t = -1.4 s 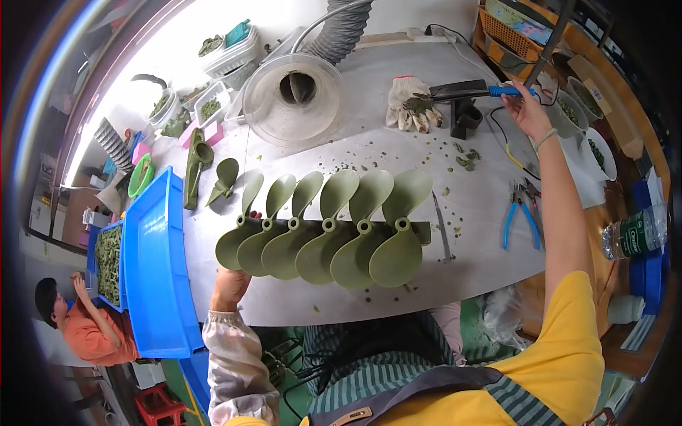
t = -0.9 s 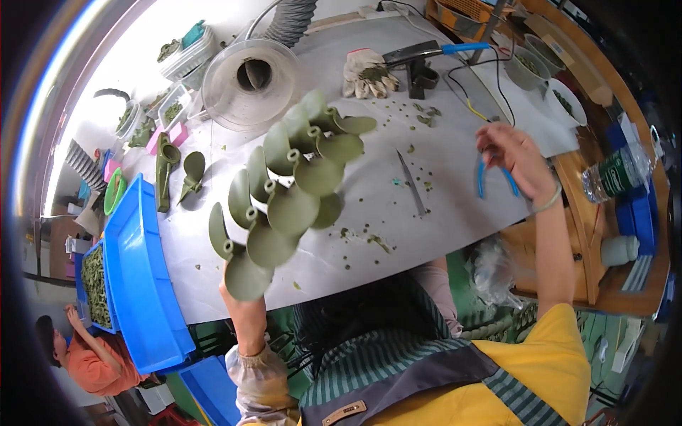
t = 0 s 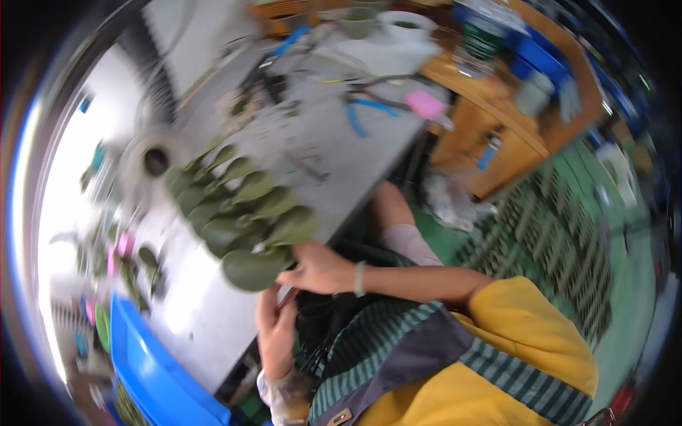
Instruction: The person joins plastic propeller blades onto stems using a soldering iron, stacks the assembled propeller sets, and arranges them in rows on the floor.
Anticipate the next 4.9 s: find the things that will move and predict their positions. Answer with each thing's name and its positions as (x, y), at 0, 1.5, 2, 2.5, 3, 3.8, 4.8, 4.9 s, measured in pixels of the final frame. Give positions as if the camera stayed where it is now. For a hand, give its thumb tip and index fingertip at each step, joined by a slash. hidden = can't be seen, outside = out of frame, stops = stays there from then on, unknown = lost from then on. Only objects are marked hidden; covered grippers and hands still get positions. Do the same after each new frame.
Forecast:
assembled green six-propeller set: (237, 213) (187, 254) (184, 255) (204, 276) outside outside (443, 351) (444, 349)
left hand: (291, 303)/(275, 271) (227, 356)/(221, 350) (228, 361)/(221, 358) (202, 321)/(191, 316) outside (482, 388)/(484, 383) (454, 300)/(457, 304) (456, 298)/(458, 301)
right hand: (282, 280)/(273, 250) (323, 246)/(306, 217) (308, 240)/(293, 231) (270, 235)/(245, 234) (248, 375)/(228, 398) outside (315, 413)/(316, 407) (314, 412)/(316, 406)

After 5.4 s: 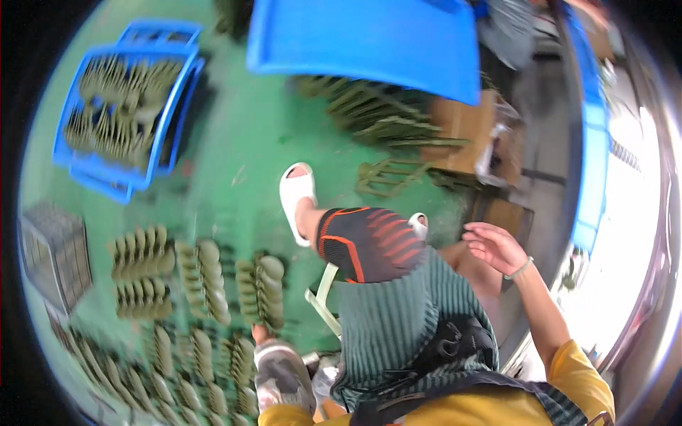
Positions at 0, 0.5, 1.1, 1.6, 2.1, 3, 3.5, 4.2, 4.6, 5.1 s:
empty blue plastic tray: (591, 138) (591, 138) (591, 138) (586, 172) (560, 190) (381, 3) (381, 15) (387, 9) stops
green two-blade propeller: (567, 272) (567, 272) (559, 275) (558, 293) (556, 311) stops
larger bunch of green propellers: hidden hidden hidden hidden hidden hidden (139, 152) (146, 136) (133, 154) (186, 176)
left hand: (275, 327)/(265, 318) (224, 242)/(214, 232) (510, 255)/(514, 233) (326, 323)/(318, 304) (586, 311)/(569, 275) (139, 33)/(142, 44) (135, 170)/(127, 168) (155, 147)/(130, 146) (135, 167)/(127, 166) (179, 205)/(170, 185)
right hand: (485, 229)/(473, 227) (552, 298)/(553, 291) (554, 288)/(555, 283) (578, 253)/(591, 242) (544, 344)/(548, 342) (450, 83)/(443, 69) (441, 89)/(430, 72) (444, 90)/(444, 51) (253, 178)/(241, 168) (185, 141)/(190, 140)

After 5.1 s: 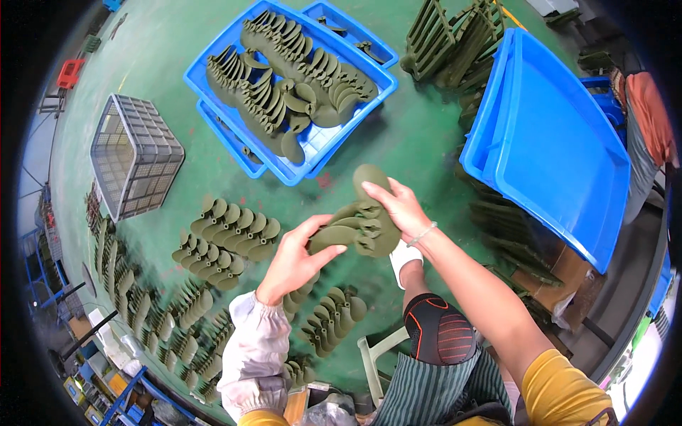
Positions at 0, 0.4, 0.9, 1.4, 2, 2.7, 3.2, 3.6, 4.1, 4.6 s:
long green plastic stem: (591, 399) (591, 399) (591, 399) (591, 399) (591, 399) (595, 381) outside outside outside outside
larger bunch of green propellers: (359, 222) (420, 254) (435, 282) (499, 384) (564, 409) (558, 392) stops
smaller bunch of green propellers: (272, 128) (272, 128) (284, 105) (396, 249) outside outside (570, 422) (572, 410) outside outside
left hand: (339, 244)/(335, 217) (296, 141)/(268, 122) (285, 131)/(277, 118) (293, 182)/(277, 164) (578, 418)/(575, 415) (583, 412)/(586, 400) (583, 409)/(587, 399) (584, 402)/(589, 393) unknown
right hand: (370, 185)/(366, 179) (425, 209)/(414, 210) (436, 237)/(423, 232) (556, 371)/(540, 366) outside/(561, 425) (594, 391)/(593, 383) outside outside outside outside

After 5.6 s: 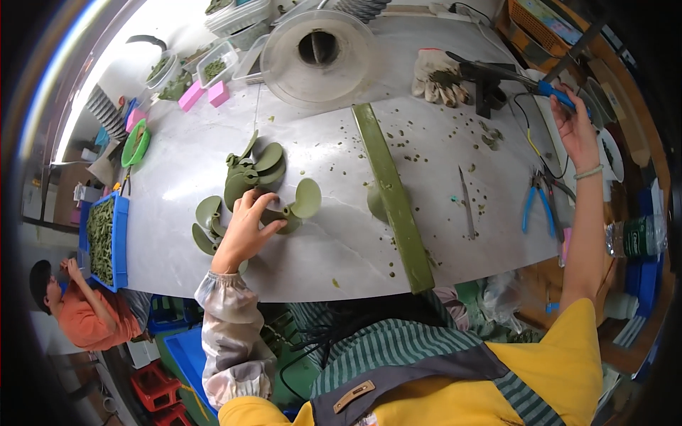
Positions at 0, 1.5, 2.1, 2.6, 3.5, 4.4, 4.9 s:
blue-handled soldering iron: (540, 86) (466, 144) (458, 143) (457, 139) stops
green two-blade propeller: (288, 212) (350, 101) (351, 99) (352, 98) hidden hidden hidden
left hand: (276, 219)/(269, 201) (317, 100)/(321, 92) unknown
right hand: (571, 95)/(561, 92) (517, 150)/(499, 145) (509, 149)/(491, 146) stops

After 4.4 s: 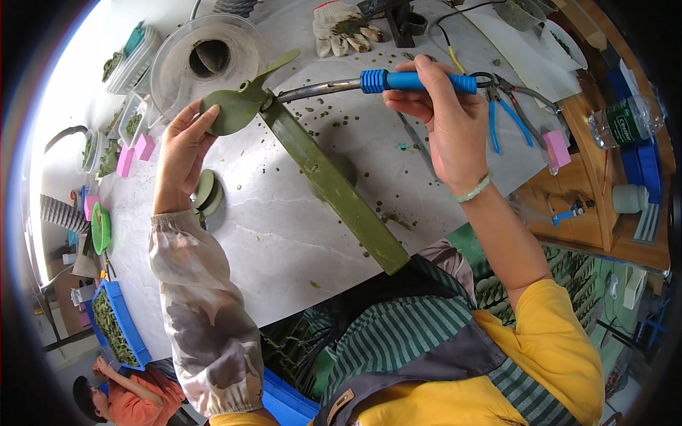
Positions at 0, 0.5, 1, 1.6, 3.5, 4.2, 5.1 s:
blue-handled soldering iron: (367, 82) (367, 80) (367, 80) (368, 79) (369, 85) (368, 83) (388, 77)

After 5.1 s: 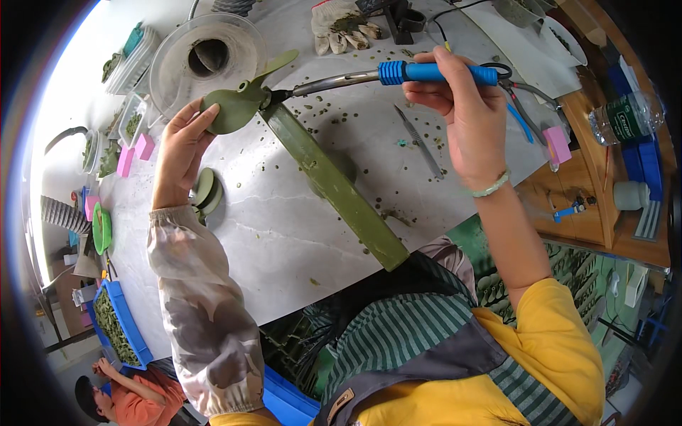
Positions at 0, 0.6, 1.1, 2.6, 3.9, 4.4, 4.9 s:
blue-handled soldering iron: (386, 73) (424, 81) (440, 88) (418, 102) (399, 100) (395, 99) (393, 94)
green two-blade propeller: hidden (189, 222) (190, 226) (255, 121) (256, 111) stops
left hand: (212, 107)/(218, 98) (172, 120)/(181, 110) (197, 233)/(181, 225) (217, 136)/(224, 124) (217, 128)/(225, 119) stops
right hand: (448, 55)/(426, 61) (493, 68)/(470, 68) (501, 76)/(479, 74) (485, 84)/(459, 85) (464, 81)/(438, 87) (460, 80)/(436, 83) (455, 76)/(432, 82)

